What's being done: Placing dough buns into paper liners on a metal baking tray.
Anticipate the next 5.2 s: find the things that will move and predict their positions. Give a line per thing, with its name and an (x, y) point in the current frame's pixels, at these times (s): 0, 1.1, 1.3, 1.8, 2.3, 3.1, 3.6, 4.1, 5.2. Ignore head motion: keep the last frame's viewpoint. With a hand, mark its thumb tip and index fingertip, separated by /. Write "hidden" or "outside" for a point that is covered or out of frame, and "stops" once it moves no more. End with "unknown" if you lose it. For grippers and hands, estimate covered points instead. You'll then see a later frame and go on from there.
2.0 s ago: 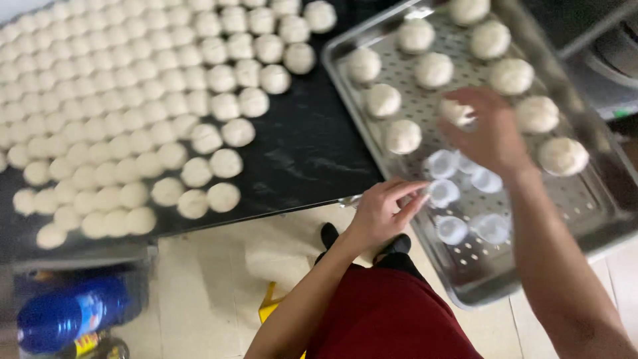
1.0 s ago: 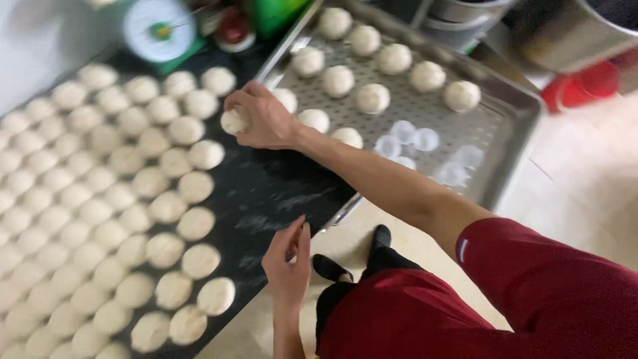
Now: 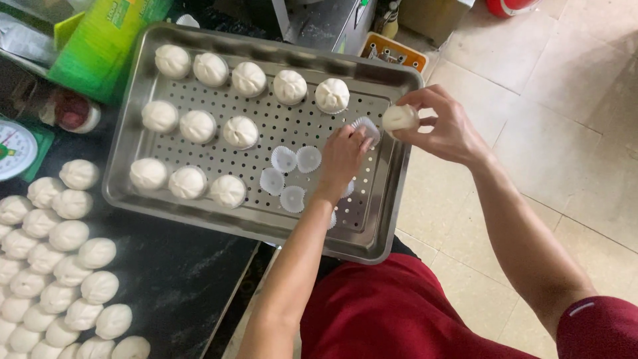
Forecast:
pleated white dough bun: (400, 120) (381, 110) stops
pleated white dough bun: (114, 320) (114, 320) (114, 320) (114, 320) (117, 315) (226, 208) (349, 146) (318, 139) (278, 152)
white paper liner: (284, 159) (284, 159) (284, 159) (284, 159) (284, 159) (284, 159) (293, 157) (296, 153) hidden
left hand: (370, 142)/(362, 128) (302, 189)/(297, 178) (295, 188)/(292, 178) (244, 235)/(239, 224) outside (197, 253)/(200, 240) (297, 159)/(293, 156) (318, 162)/(290, 132) (254, 220)/(254, 211)
right hand: (395, 135)/(402, 105) (378, 126)/(376, 98) (378, 131)/(375, 102) (281, 173)/(269, 147) (108, 347)/(88, 329) (206, 241)/(211, 206) (343, 156)/(353, 131) (310, 151)/(317, 126) (270, 167)/(260, 133)

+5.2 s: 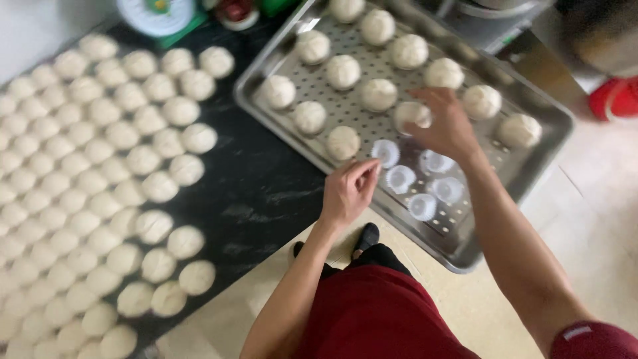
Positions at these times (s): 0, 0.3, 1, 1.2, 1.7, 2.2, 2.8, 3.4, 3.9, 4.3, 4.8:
pleated white dough bun: (412, 117) (431, 104) stops
pleated white dough bun: (186, 169) (186, 169) (198, 172) (241, 158) (524, 134) (494, 129) (464, 132) (462, 133) (469, 127) stops
pleated white dough bun: (199, 138) (199, 138) (199, 138) (199, 138) (199, 138) (199, 138) (199, 138) (199, 138) (199, 138) (212, 127) (318, 122)
white paper liner: (437, 160) (437, 160) (437, 160) (437, 160) (459, 141) (462, 138) hidden hidden hidden hidden hidden
left hand: (377, 168)/(377, 161) (304, 202)/(304, 194) (247, 236)/(248, 229) (277, 220)/(278, 211) (458, 147)/(456, 149) (471, 160)/(470, 113) (411, 158)/(405, 141) (393, 182)/(392, 170) (292, 211)/(292, 200) (242, 239)/(245, 229) (332, 201)/(334, 190)
right hand: (405, 127)/(412, 90) (278, 156)/(269, 128) (211, 185)/(198, 158) (244, 170)/(243, 141) (508, 144)/(535, 121) (483, 142)/(501, 117) (458, 148)/(466, 120) (447, 150)/(459, 117) (260, 142)/(252, 114) (220, 139)/(208, 115) (318, 138)/(325, 106)

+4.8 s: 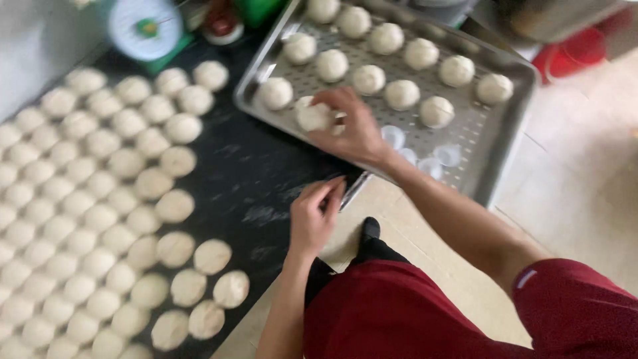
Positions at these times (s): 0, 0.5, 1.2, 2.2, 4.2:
pleated white dough bun: (314, 117) (517, 117) (492, 127) (475, 124) (475, 124)
pleated white dough bun: (174, 205) (174, 205) (174, 205) (174, 205) (448, 153)
white paper liner: (448, 155) (462, 137) (478, 129) hidden hidden
left hand: (339, 189)/(339, 179) (460, 147)/(459, 143) (465, 156)/(449, 126) (345, 177)/(343, 169) (332, 167)/(327, 162)
right hand: (314, 134)/(315, 102) (503, 129)/(522, 104) (480, 142)/(485, 116) (404, 122)/(404, 96) (438, 170)/(440, 144)

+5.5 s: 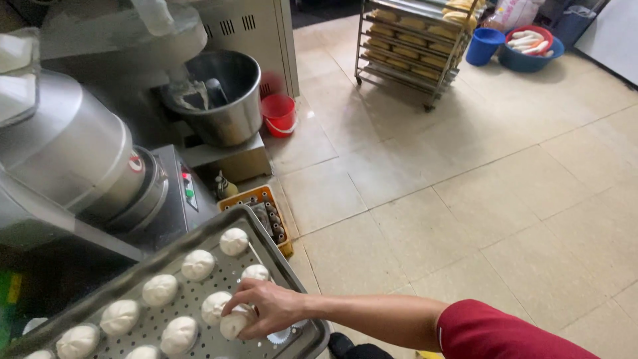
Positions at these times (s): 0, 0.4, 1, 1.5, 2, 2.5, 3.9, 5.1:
pleated white dough bun: (235, 324) (235, 295) (197, 342) (199, 357) outside stops
pleated white dough bun: outside outside outside outside outside outside (283, 288) (240, 327)
white paper liner: hidden (225, 333) outside hidden hidden hidden hidden hidden
white paper liner: (279, 334) (279, 334) hidden hidden hidden hidden (264, 334) hidden
right hand: (245, 339)/(228, 316) (247, 308)/(229, 286) (211, 349)/(190, 336) outside/(190, 353) outside outside (286, 307)/(279, 272) (248, 340)/(218, 310)

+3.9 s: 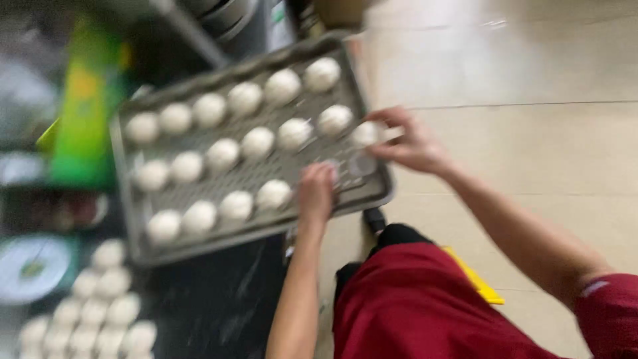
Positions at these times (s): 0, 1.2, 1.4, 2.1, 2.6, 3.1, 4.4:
pleated white dough bun: (369, 135) (313, 156) (312, 156) stops
pleated white dough bun: outside outside outside outside outside (346, 127) (356, 147)
left hand: (327, 172)/(328, 166) (287, 213)/(278, 201) (279, 223)/(269, 212) outside outside (334, 181)/(334, 173) (328, 195)/(320, 180)
right hand: (368, 152)/(369, 118) (319, 169)/(297, 133) (321, 174)/(292, 137) outside outside (342, 154)/(336, 119) (358, 165)/(344, 140)

